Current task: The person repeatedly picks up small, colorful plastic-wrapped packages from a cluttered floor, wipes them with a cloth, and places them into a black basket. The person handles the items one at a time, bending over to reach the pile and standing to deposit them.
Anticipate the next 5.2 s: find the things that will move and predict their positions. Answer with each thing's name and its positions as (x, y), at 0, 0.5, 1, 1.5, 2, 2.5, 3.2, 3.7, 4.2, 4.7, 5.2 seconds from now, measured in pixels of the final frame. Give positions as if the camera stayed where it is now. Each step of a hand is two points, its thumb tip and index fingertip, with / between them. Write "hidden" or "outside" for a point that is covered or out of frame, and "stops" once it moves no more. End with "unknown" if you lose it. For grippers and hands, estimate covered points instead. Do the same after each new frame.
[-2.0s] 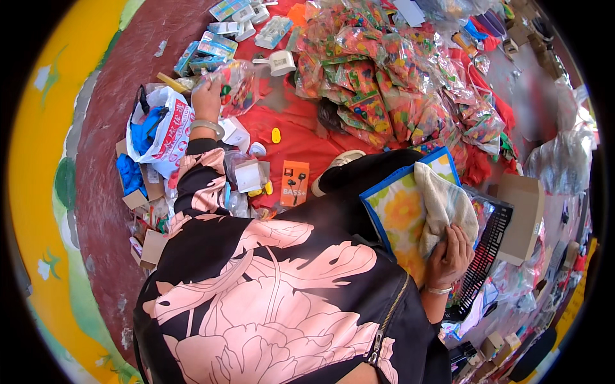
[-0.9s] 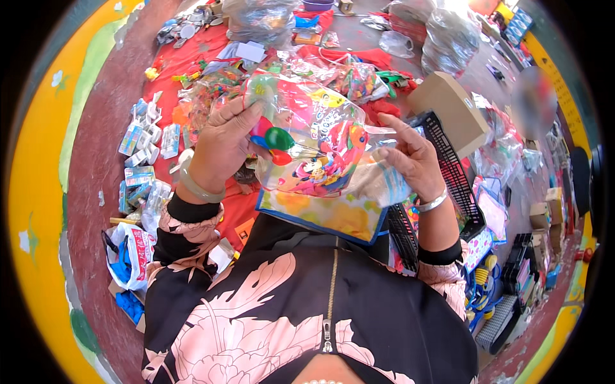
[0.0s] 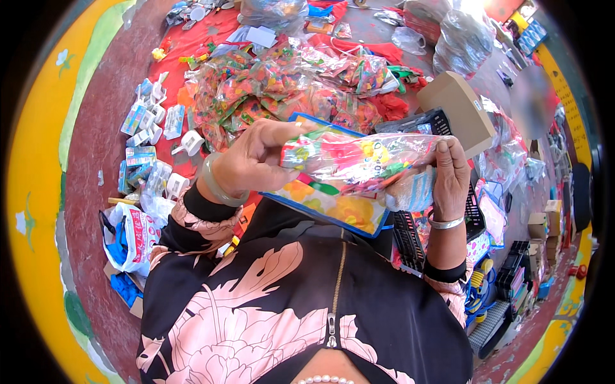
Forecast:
clear balloon packet with cartoon print: (360, 161) (373, 145) (352, 144) (334, 167) (348, 171) (335, 171) (336, 174) (340, 161) (346, 163) (338, 168) (334, 173)
white cloth with blue stripes: (411, 190) (424, 189) (421, 203) (406, 176) (288, 142) (336, 144) (416, 182) (424, 183) (403, 216) (320, 141) (344, 160)
left hand: (289, 179)/(310, 147) (282, 163)/(317, 117) (266, 101)/(269, 98) (287, 128)/(289, 120) (287, 126)/(307, 122) (292, 135)/(296, 136) (293, 130)/(294, 135) (283, 109)/(285, 112) (269, 162)/(276, 165) (292, 155)/(287, 148) (289, 150)/(286, 152)
right hand: (444, 143)/(431, 142) (464, 147)/(454, 145) (461, 151)/(448, 156) (421, 131)/(417, 130) (286, 168)/(294, 146) (338, 177)/(342, 161) (420, 161)/(428, 164) (427, 155)/(429, 156) (410, 217)/(415, 218) (325, 168)/(323, 151) (352, 202)/(346, 184)

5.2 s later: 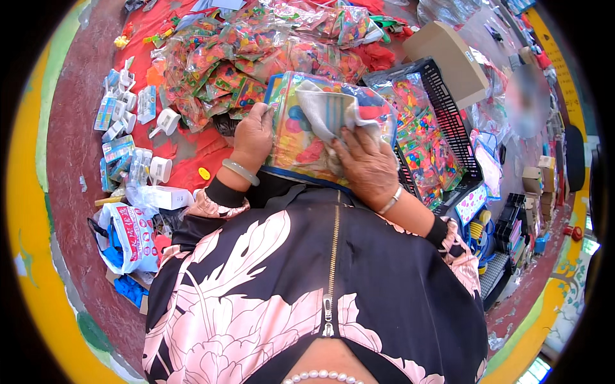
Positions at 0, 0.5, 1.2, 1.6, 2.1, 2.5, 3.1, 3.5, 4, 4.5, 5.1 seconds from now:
clear balloon packet with cartoon print: (325, 130) (329, 129) (326, 127) (324, 129) (322, 131) (323, 132) (453, 105) (437, 157) (425, 158) (425, 158) hidden
white cloth with blue stripes: (334, 115) (415, 168) (398, 154) (398, 157) (390, 178) (389, 180) (476, 178) (451, 186) (452, 205) (445, 103) (335, 118)
left hand: (271, 111)/(268, 114) (268, 110)/(266, 112) (266, 113)/(266, 113) (268, 115)/(267, 112) (267, 117)/(267, 113) (266, 116)/(268, 113) (269, 117)/(274, 117) (265, 116)/(269, 117) (270, 114)/(272, 113) (287, 120)/(285, 117) (208, 124)/(213, 125)
right hand: (348, 160)/(340, 141) (420, 120)/(422, 118) (393, 114)/(395, 106) (391, 116)/(385, 101) (381, 136)/(376, 138) (380, 139)/(366, 127) (499, 149)/(495, 134) (467, 169)/(466, 163) (465, 200)/(464, 197) (468, 109)/(466, 95) (367, 133)/(358, 123)

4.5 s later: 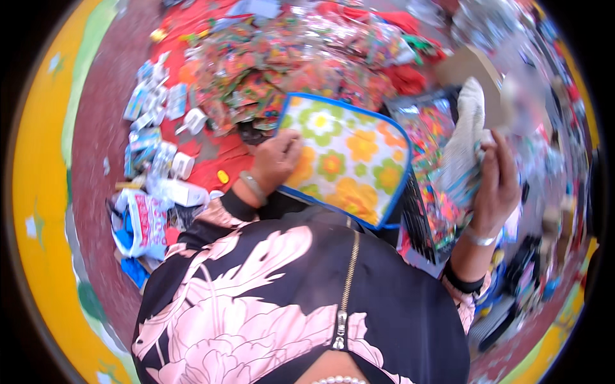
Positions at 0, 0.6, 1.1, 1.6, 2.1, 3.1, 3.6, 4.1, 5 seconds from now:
full balloon packet with green header: hidden (280, 107) (280, 107) (288, 110) (294, 122) (173, 90) (292, 130) (339, 165) (345, 146)
white cloth with blue stripes: (463, 144) (349, 146) (360, 150) (362, 150) (360, 153) (386, 181) (388, 181) (405, 241) (430, 199)
left hand: (301, 142)/(300, 138) (233, 129)/(238, 130) (266, 111)/(264, 111) (272, 109)/(272, 115) (282, 137)/(280, 138) (169, 75)/(191, 52) (245, 71)/(283, 66) (299, 77)/(326, 77) (283, 85)/(302, 81)
right hand: (487, 154)/(488, 137) (378, 165)/(371, 155) (381, 168)/(376, 158) (385, 170)/(381, 159) (387, 171)/(380, 160) (406, 152)/(398, 118) (394, 119)/(386, 102) (405, 196)/(393, 135) (444, 149)/(440, 143)

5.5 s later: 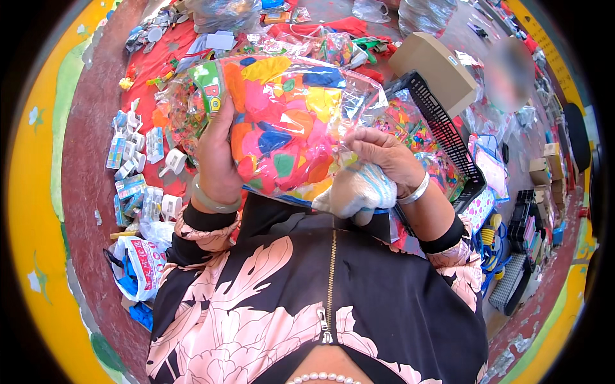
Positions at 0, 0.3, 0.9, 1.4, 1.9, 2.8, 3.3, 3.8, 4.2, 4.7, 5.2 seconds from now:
full balloon packet with green header: (288, 127) (297, 124) (312, 145) (318, 152) (308, 157) (315, 160) (314, 159) (282, 136) (298, 161) (312, 159) (306, 162)
white cloth with blue stripes: (357, 192) (377, 179) (388, 175) (268, 148) (318, 122) (385, 162) (384, 165) (403, 144) (393, 167) (274, 142) (328, 124)
left hand: (221, 97)/(252, 81) (229, 107)/(245, 97) (263, 134)/(261, 144) (273, 144)/(276, 136) (272, 144)/(271, 144) (273, 129)/(266, 128) (266, 127)/(269, 125) (227, 127)/(229, 120) (245, 152)/(247, 148) (264, 153)/(264, 145) (267, 154)/(264, 156)
right hand: (358, 144)/(345, 140) (382, 127)/(379, 136) (403, 122)/(397, 123) (283, 162)/(281, 137) (327, 151)/(330, 129) (385, 125)/(386, 118) (387, 127)/(387, 125) (425, 158)/(423, 149) (409, 143)/(408, 136) (291, 175)/(285, 151) (350, 154)/(354, 133)

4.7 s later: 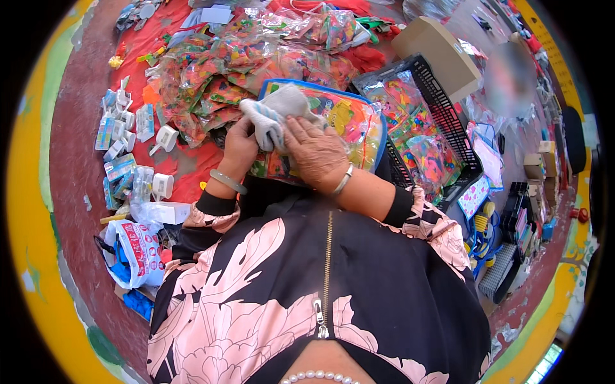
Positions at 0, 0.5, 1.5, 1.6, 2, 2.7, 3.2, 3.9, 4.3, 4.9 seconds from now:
full balloon packet with green header: (322, 134) (314, 138) (438, 118) (465, 123) (488, 154) (428, 147) (460, 160) hidden hidden hidden
balloon packet with green header and red border: hidden hidden hidden hidden hidden hidden hidden hidden (232, 112) (255, 117)
white cloth with blue stripes: (279, 115) (336, 99) (455, 150) (483, 161) (482, 190) (420, 171) (392, 179) (451, 121) (349, 119) (358, 128)
left hand: (265, 127)/(266, 119) (269, 128)/(265, 130) (362, 97)/(376, 77) (322, 97)/(330, 80) (294, 141)/(300, 120) (292, 138)/(298, 119) (296, 137)/(302, 119) (304, 164)/(308, 142) (292, 156)/(294, 146) (231, 121)/(235, 123)
right hand: (295, 151)/(289, 125) (357, 132)/(363, 110) (483, 146)/(480, 129) (513, 150)/(510, 142) (503, 174)/(501, 175) (435, 165)/(436, 168) (382, 151)/(384, 150) (459, 102)/(456, 92) (356, 145)/(350, 130) (367, 145)/(364, 131)

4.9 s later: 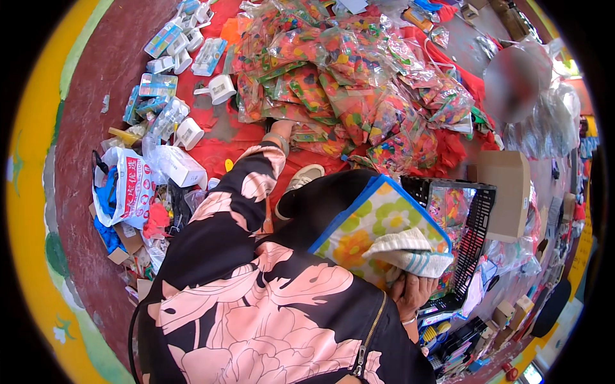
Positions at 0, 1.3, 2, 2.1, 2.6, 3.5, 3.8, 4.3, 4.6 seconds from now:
balloon packet with green header and red border: (315, 134) (248, 120) (456, 297) (451, 301) (448, 272) (427, 304) (426, 313) (438, 286) (415, 289)
white cloth with blue stripes: (408, 252) (403, 251) (396, 309) (404, 298) (395, 298) (401, 351) (389, 381) (418, 313) (405, 316)
left hand: (289, 121)/(291, 125) (242, 120)/(241, 115) (351, 283)/(373, 272) (362, 295)/(379, 287) (359, 235)/(371, 225) (367, 227)/(377, 214) (367, 243)/(376, 238) (369, 230)/(389, 223) (372, 242)/(382, 228)
right hand: (405, 273)/(411, 260) (404, 269)/(408, 267) (480, 289)/(456, 272) (473, 277)/(457, 269) (437, 284)/(439, 270) (439, 331)/(440, 326) (410, 365)/(412, 367) (471, 302)/(476, 290) (452, 299)/(457, 288)

